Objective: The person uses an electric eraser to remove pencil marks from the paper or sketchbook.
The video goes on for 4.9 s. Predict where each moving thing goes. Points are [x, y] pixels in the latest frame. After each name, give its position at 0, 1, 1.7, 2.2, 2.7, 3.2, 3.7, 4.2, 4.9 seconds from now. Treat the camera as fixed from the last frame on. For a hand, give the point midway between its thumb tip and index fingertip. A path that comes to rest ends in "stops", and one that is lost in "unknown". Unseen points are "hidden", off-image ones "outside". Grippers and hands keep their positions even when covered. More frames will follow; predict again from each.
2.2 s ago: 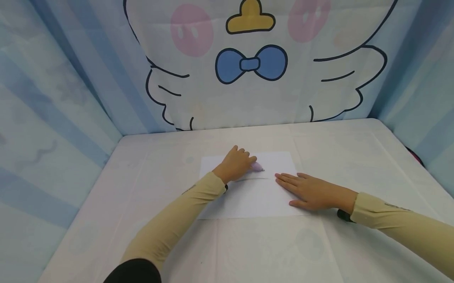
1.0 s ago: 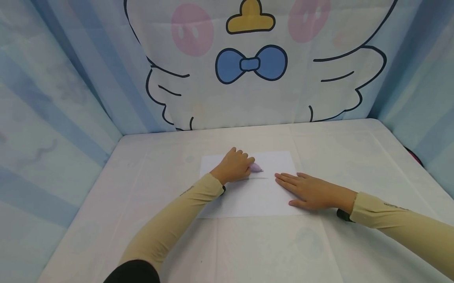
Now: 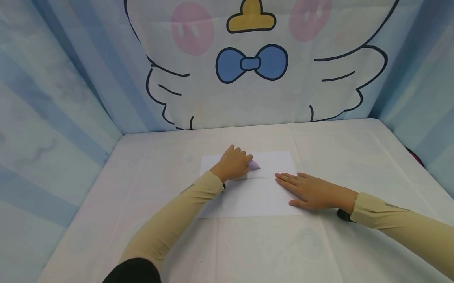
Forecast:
lilac electric eraser: [253, 165] [249, 168] [245, 167] [233, 166] [225, 171] [225, 171] [227, 172] [228, 171] [230, 169]
left hand: [248, 164] [242, 165] [240, 164] [228, 165] [221, 168] [221, 169] [222, 168] [224, 168] [226, 168]

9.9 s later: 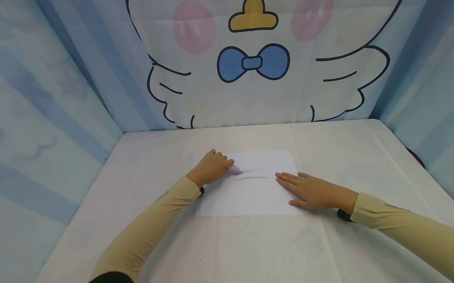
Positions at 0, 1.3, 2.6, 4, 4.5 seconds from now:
lilac electric eraser: [234, 170] [235, 167] [231, 164] [226, 176] [227, 176]
left hand: [230, 168] [233, 167] [229, 167] [221, 175] [223, 174]

